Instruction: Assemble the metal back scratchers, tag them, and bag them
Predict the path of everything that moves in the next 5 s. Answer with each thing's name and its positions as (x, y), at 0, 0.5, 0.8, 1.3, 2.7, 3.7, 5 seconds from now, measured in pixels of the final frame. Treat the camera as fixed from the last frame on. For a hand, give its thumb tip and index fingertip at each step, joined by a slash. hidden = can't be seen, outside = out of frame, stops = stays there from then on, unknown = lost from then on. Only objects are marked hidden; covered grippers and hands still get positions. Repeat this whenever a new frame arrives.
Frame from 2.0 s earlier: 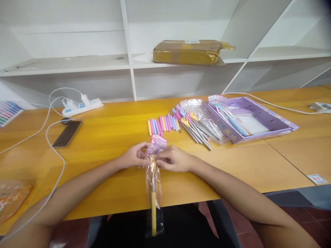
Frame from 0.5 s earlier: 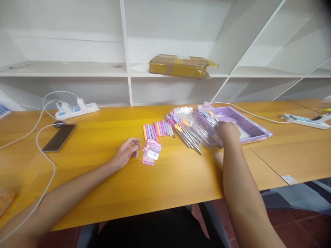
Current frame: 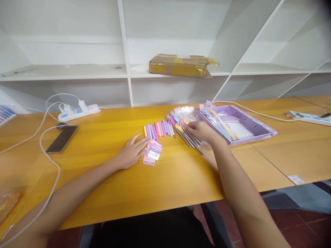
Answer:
yellow handle grip: (145, 131) (141, 136) (139, 139) (141, 141) (141, 145) (140, 148) hidden
metal scratcher rod with yellow claw: (189, 137) (190, 138) (194, 137) (172, 135) (165, 133) (154, 142) (158, 138)
left hand: (146, 151)/(151, 139) (144, 148)/(148, 140) (138, 143)/(139, 137) (139, 145)/(136, 149) (139, 147)/(135, 152) (140, 148)/(136, 154) unknown
right hand: (186, 126)/(192, 132) (183, 132)/(187, 134) (188, 120)/(192, 128) (179, 120)/(176, 129) (179, 124)/(171, 131) (156, 140)/(147, 144) (211, 138)/(200, 134)

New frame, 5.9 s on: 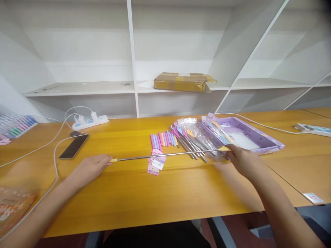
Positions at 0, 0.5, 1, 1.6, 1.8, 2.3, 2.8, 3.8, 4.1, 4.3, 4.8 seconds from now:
yellow handle grip: (111, 161) (140, 161) hidden hidden hidden (109, 164) (138, 158) (102, 164) (106, 162) (109, 163) (121, 162)
metal scratcher rod with yellow claw: (169, 155) (149, 160) (148, 164) (158, 153) (166, 157) (166, 154) (148, 157) (163, 158) (169, 158) (172, 158) (175, 157)
left hand: (110, 163)/(110, 162) (140, 161)/(136, 163) (142, 167)/(139, 167) (103, 161)/(97, 165) (103, 165)/(98, 168) (109, 166)/(105, 169) (136, 160)/(131, 161) (104, 163)/(98, 169) (107, 164)/(104, 167) (106, 165)/(104, 168) (118, 163)/(115, 166)
right hand: (226, 151)/(224, 150) (169, 160)/(166, 161) (163, 162)/(160, 162) (225, 149)/(215, 146) (240, 156)/(228, 150) (227, 148)/(232, 156) (173, 154)/(174, 157) (239, 151)/(228, 147) (244, 158)/(238, 154) (244, 155)/(248, 160) (237, 153)/(238, 156)

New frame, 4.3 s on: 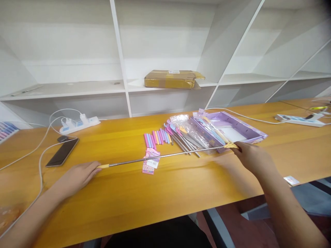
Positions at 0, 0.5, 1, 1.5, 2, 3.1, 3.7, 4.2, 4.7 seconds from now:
yellow handle grip: (102, 167) (114, 165) (144, 158) (142, 155) (141, 155) (147, 161) hidden hidden hidden
metal scratcher rod with yellow claw: (167, 156) (169, 155) (151, 149) (149, 148) (147, 148) (153, 151) (149, 159) (152, 157) (152, 156)
clear plastic bag: hidden hidden (197, 133) (197, 133) (197, 127) (126, 146) (103, 145) (107, 145) (111, 144)
left hand: (99, 169)/(97, 172) (111, 166)/(108, 170) (145, 159)/(141, 167) (142, 157)/(142, 164) (141, 157)/(144, 155) (148, 169)/(148, 172) (124, 149)/(128, 151) (131, 150)/(130, 150) (134, 151)/(137, 153)
right hand: (233, 147)/(236, 151) (227, 146)/(227, 149) (167, 141)/(171, 144) (194, 133)/(200, 133) (197, 125)/(196, 125) (152, 155)/(153, 158) (152, 162)/(156, 168) (154, 159)/(154, 163) (155, 159)/(153, 160)

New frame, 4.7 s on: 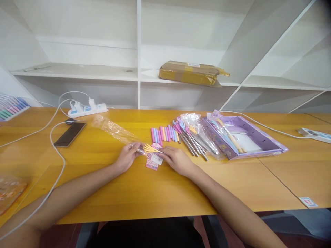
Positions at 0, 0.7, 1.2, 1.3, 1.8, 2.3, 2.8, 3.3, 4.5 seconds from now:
yellow handle grip: hidden hidden hidden hidden (157, 154) (153, 149) (144, 154) (143, 150) (149, 158)
metal scratcher rod with yellow claw: (158, 152) (161, 150) (158, 154) (157, 155) (144, 147) (136, 141) (131, 140) (137, 137) (140, 142)
clear plastic bag: (118, 133) (123, 135) (123, 131) (125, 132) (122, 131) (125, 136) (133, 142) (139, 141) (140, 141)
left hand: (140, 143)/(143, 146) (138, 140)/(139, 143) (145, 150)/(146, 148) (145, 150)/(145, 149) (137, 142)/(138, 143) (138, 141)/(138, 142) (154, 161)/(156, 164) (149, 154)/(151, 154) (154, 165)/(153, 168)
right hand: (160, 155)/(158, 155) (163, 153)/(161, 155) (158, 156)/(158, 160) (157, 157)/(155, 158) (158, 156)/(164, 163) (159, 156)/(157, 152) (152, 166)/(160, 157) (159, 166)/(156, 168) (154, 163)/(159, 164)

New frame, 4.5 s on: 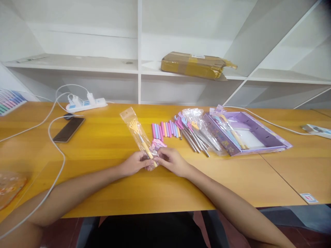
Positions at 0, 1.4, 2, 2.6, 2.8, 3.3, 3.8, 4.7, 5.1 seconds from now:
yellow handle grip: (149, 154) (148, 219) (148, 220) stops
metal scratcher rod with yellow claw: (141, 138) (149, 186) stops
clear plastic bag: (140, 137) (149, 202) stops
pink tag with white barcode label: (158, 156) (158, 156) (158, 156) (159, 154) (159, 154) (155, 149) (155, 152) (152, 152) (151, 153)
left hand: (155, 161)/(154, 164) (151, 154)/(152, 153) (148, 146)/(147, 148) (153, 154)/(154, 151) (152, 153)/(153, 149) (151, 153)/(153, 148) (151, 153)/(155, 143) (151, 153)/(151, 142) (152, 155)/(153, 151)
right hand: (154, 159)/(160, 160) (163, 152)/(166, 148) (161, 150)/(165, 149) (159, 146)/(162, 145) (160, 147)/(161, 145) (161, 149)/(156, 147) (161, 148)/(156, 149) (161, 151)/(154, 146) (159, 158)/(153, 161)

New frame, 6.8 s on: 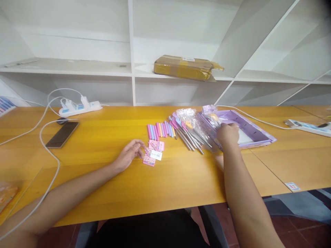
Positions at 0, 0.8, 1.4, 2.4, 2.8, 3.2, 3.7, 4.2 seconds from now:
yellow handle grip: (200, 158) (230, 137) stops
metal scratcher rod with pink claw: (191, 136) (192, 139) (158, 132) (167, 137) (168, 139) (168, 139) (168, 143) (167, 142)
pink handle grip: (149, 132) (149, 132) (148, 134) (146, 146) (146, 151) stops
left hand: (140, 144)/(143, 145) (146, 155)/(148, 155) (144, 157)/(147, 157) unknown
right hand: (223, 128)/(220, 125) (187, 133)/(190, 132) (153, 130)/(155, 132) (175, 127)/(168, 136) (180, 125)/(170, 135) (177, 127)/(169, 137) (176, 130)/(168, 140) (176, 130)/(167, 139)

